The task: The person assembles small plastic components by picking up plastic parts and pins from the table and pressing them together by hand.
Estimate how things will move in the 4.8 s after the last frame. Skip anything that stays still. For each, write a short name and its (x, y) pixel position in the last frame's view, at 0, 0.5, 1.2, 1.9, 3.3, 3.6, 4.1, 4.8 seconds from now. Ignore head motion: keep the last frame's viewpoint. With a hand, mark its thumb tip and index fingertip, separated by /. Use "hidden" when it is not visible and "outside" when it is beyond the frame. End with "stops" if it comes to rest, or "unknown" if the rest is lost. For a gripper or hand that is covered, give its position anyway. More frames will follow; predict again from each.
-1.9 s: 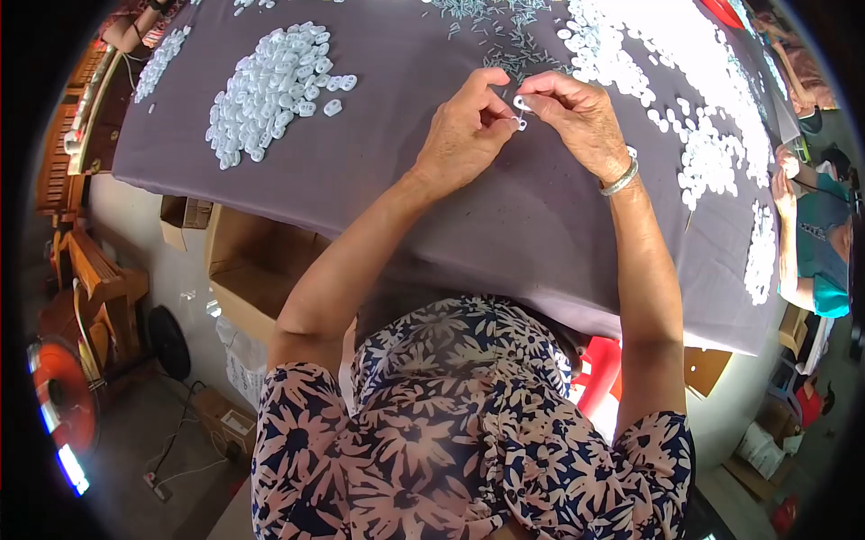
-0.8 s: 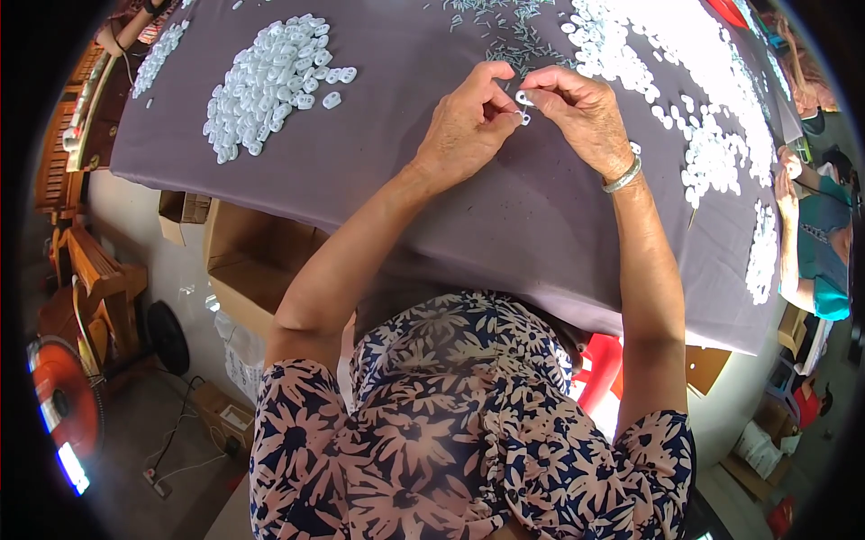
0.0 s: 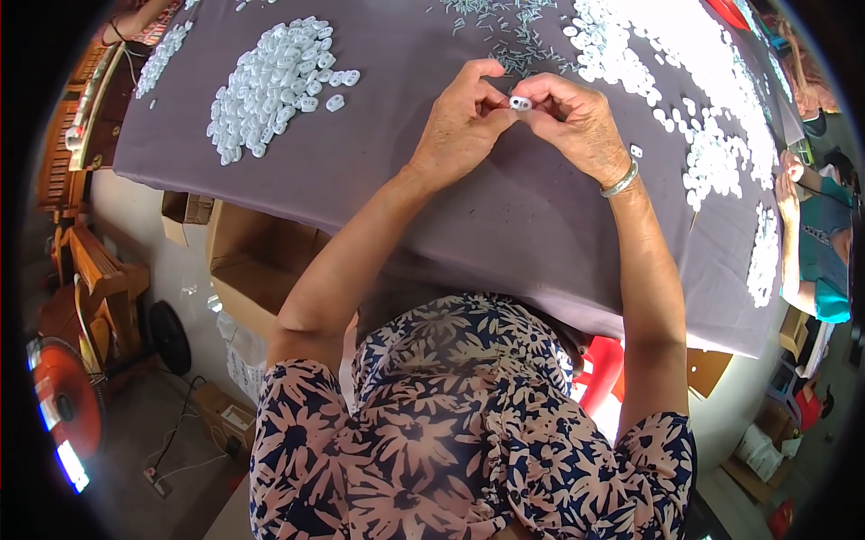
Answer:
white oval plastic shell: (520, 103) (521, 103) (519, 109) (519, 124) (351, 76) (352, 77) hidden hidden
left hand: (510, 113)/(500, 73) (515, 110)/(512, 77) (518, 104)/(518, 88) (515, 116)/(529, 89) (347, 67)/(351, 61) (322, 75)/(310, 55) (340, 57)/(343, 43) (426, 85)/(427, 80)
right hand: (526, 112)/(518, 98) (525, 118)/(518, 95) (511, 119)/(515, 86) (501, 134)/(526, 123) (558, 75)/(549, 116) (564, 67)/(561, 116) (548, 73)/(550, 120) (552, 74)/(569, 122)

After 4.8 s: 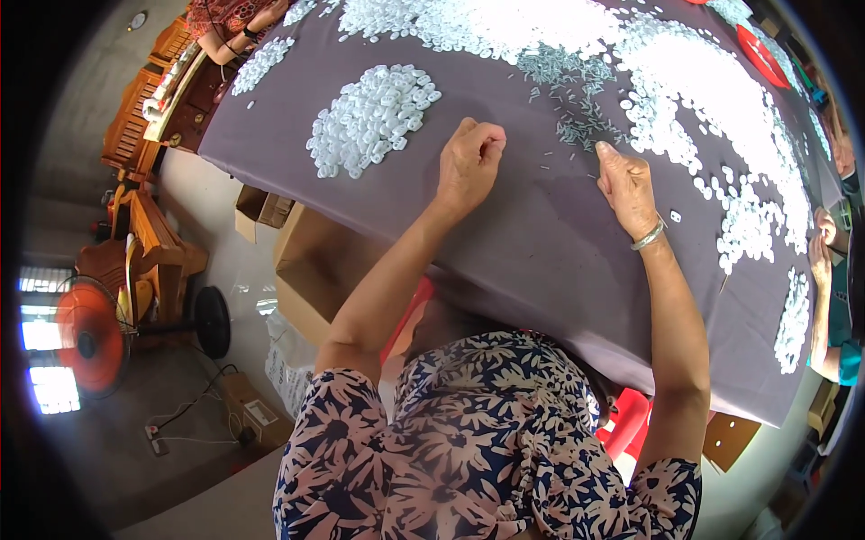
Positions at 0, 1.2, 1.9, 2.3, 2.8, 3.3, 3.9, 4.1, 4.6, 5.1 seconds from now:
small white two-hole plastic insert: (674, 216) (674, 216) (674, 216) (674, 216) (674, 216) (667, 208) (595, 168) (567, 157) (566, 155) (556, 170)
small grey metal pin: hidden (501, 147) (501, 148) (500, 148) (498, 148) (499, 147) (517, 147) (543, 154) (562, 161) (552, 171)
left hand: (498, 143)/(500, 140) (498, 150)/(497, 146) (498, 151)/(496, 146) (497, 150)/(497, 146) (496, 151)/(495, 146) (496, 149)/(497, 144) (514, 149)/(514, 143) (537, 165)/(535, 150) (560, 168)/(557, 127) (551, 172)/(549, 138)
right hand: (602, 143)/(615, 186) (653, 153)/(648, 137) (671, 144)/(670, 135) (658, 153)/(664, 151) (658, 159)/(663, 149) (669, 213)/(680, 212) (598, 174)/(601, 169) (564, 161)/(568, 157) (569, 156)/(572, 155) (569, 166)/(567, 167)

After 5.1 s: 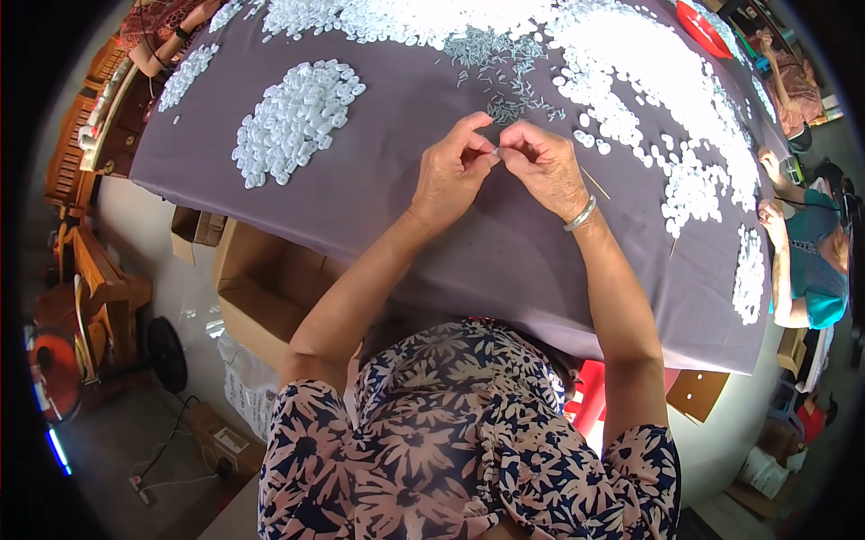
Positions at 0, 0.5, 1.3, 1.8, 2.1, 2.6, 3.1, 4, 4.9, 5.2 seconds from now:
small grey metal pin: hidden hidden (521, 157) (513, 139) (508, 153) (508, 155) (508, 155) (499, 159) hidden hidden
left hand: (491, 155)/(487, 120) (492, 150)/(490, 121) (493, 151)/(484, 120) (501, 163)/(497, 143) (501, 163)/(497, 157) (502, 163)/(498, 156) (500, 164)/(488, 123) (492, 162)/(478, 125) (498, 162)/(483, 122) (498, 162)/(486, 124)
right hand: (509, 148)/(507, 149) (505, 146)/(501, 146) (532, 153)/(535, 151) (523, 136)/(517, 137) (513, 146)/(509, 146) (511, 148)/(508, 151) (511, 147)/(509, 150) (509, 153)/(508, 151) (587, 132)/(592, 125) (579, 138)/(582, 132)

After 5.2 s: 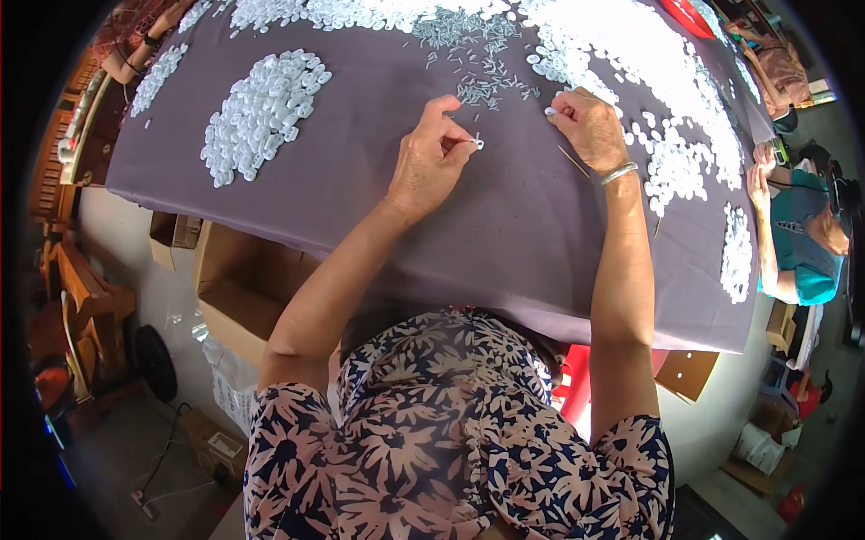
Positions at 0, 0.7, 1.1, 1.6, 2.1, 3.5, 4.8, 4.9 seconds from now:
white oval plastic shell: (550, 111) (533, 128) (529, 119) (528, 119) (539, 123) (483, 137) stops
left hand: (469, 144)/(456, 106) (471, 144)/(461, 108) (472, 146)/(467, 116) (473, 145)/(470, 119) (472, 143)/(470, 116) (477, 152)/(471, 107) (474, 151)/(460, 102) (473, 150)/(458, 100)
right hand: (555, 117)/(558, 110) (544, 124)/(530, 117) (550, 120)/(543, 115) (539, 122)/(527, 109) (543, 126)/(549, 118) (490, 129)/(482, 124) (484, 145)/(480, 139) (482, 153)/(480, 140)

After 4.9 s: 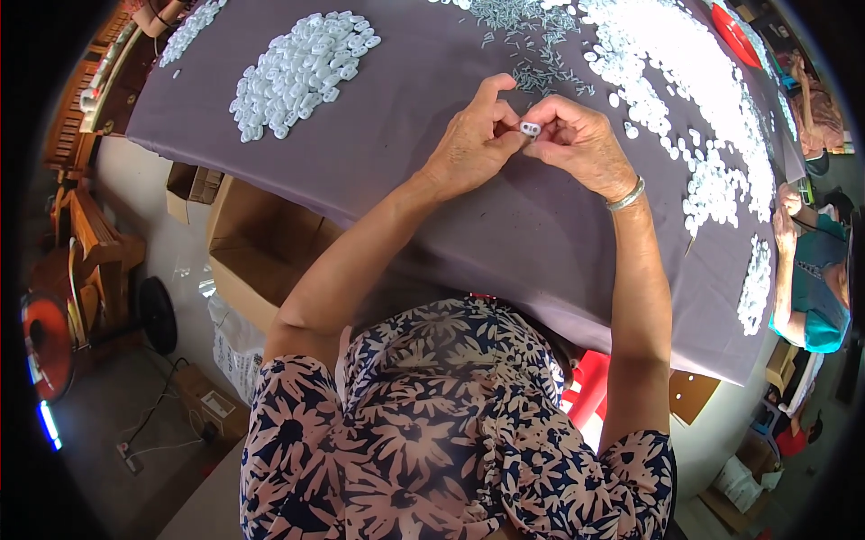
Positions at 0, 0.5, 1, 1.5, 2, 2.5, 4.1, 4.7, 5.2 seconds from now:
white oval plastic shell: (530, 128) (531, 125) (528, 128) (527, 135) (530, 127) (527, 123) (523, 101) stops
left hand: (520, 137)/(512, 85) (522, 129)/(523, 90) (523, 124)/(515, 89) (521, 127)/(529, 95) (522, 124)/(536, 91) (517, 118)/(526, 88) (506, 96)/(505, 74) stops
right hand: (530, 142)/(530, 129) (527, 140)/(531, 121) (519, 142)/(524, 118) (512, 144)/(536, 133) (516, 136)/(540, 129) (515, 133)/(535, 126) (526, 125)/(529, 126) stops

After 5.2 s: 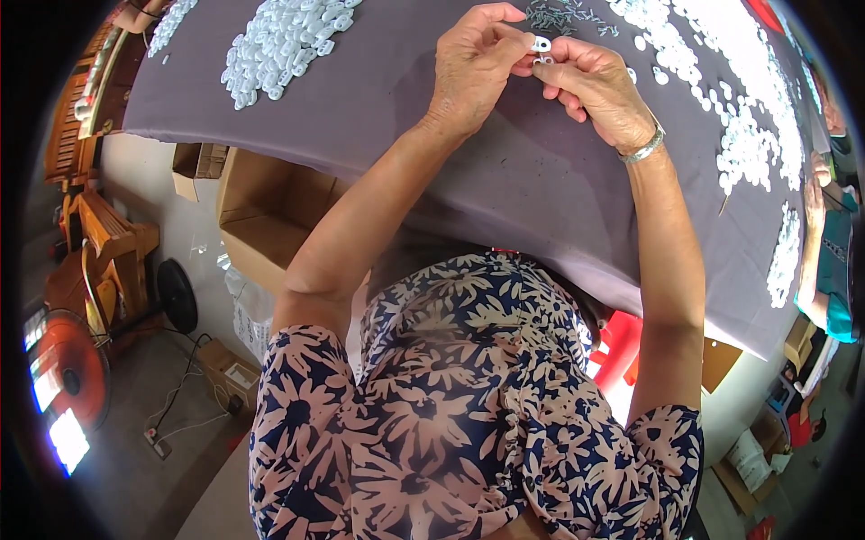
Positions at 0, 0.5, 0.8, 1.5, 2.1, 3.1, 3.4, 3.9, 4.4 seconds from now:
white oval plastic shell: (541, 43) (543, 45) (543, 48) (542, 47) (541, 45) (541, 74) (538, 78) (531, 83) (525, 65)
left hand: (519, 42)/(519, 18) (522, 41)/(522, 18) (526, 41)/(525, 19) (527, 42)/(525, 16) (529, 44)/(532, 17) (534, 64)/(541, 27) (533, 67)/(542, 32) (527, 71)/(538, 44) (520, 58)/(508, 33)
right hand: (539, 64)/(534, 68) (540, 62)/(536, 70) (540, 61)/(538, 70) (537, 59)/(536, 69) (535, 55)/(537, 68) (524, 86)/(551, 77) (520, 90)/(548, 82) (518, 89)/(543, 87) (514, 102)/(549, 76)

